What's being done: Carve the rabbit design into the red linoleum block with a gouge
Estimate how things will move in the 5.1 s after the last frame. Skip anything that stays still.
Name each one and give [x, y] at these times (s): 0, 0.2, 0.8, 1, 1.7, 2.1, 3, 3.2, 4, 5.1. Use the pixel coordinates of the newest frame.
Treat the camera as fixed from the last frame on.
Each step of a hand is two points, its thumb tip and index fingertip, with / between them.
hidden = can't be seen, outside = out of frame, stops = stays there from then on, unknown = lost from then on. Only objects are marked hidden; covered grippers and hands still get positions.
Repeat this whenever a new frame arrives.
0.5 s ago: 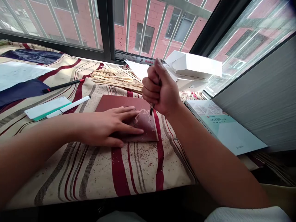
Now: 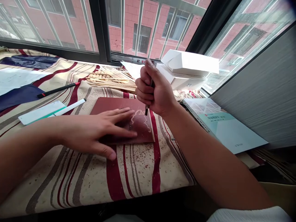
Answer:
dark metal carving gouge: [149, 99] [146, 99] [130, 111] [129, 111] [127, 111] [133, 108] [131, 108] [130, 109] [136, 109] [129, 110]
left hand: [117, 152]/[133, 130] [117, 140]/[130, 122] [114, 147]/[128, 116] [115, 146]/[129, 116] [116, 146]/[127, 112] [115, 146]/[125, 109] [114, 146]/[125, 111] [114, 145]/[125, 112] [110, 147]/[126, 111] [112, 142]/[124, 117]
right hand: [148, 41]/[151, 83] [141, 46]/[146, 85] [114, 66]/[127, 93] [107, 68]/[123, 93] [103, 78]/[120, 97] [121, 75]/[130, 93] [115, 72]/[129, 96] [113, 77]/[128, 96] [122, 62]/[137, 92] [106, 70]/[124, 92]

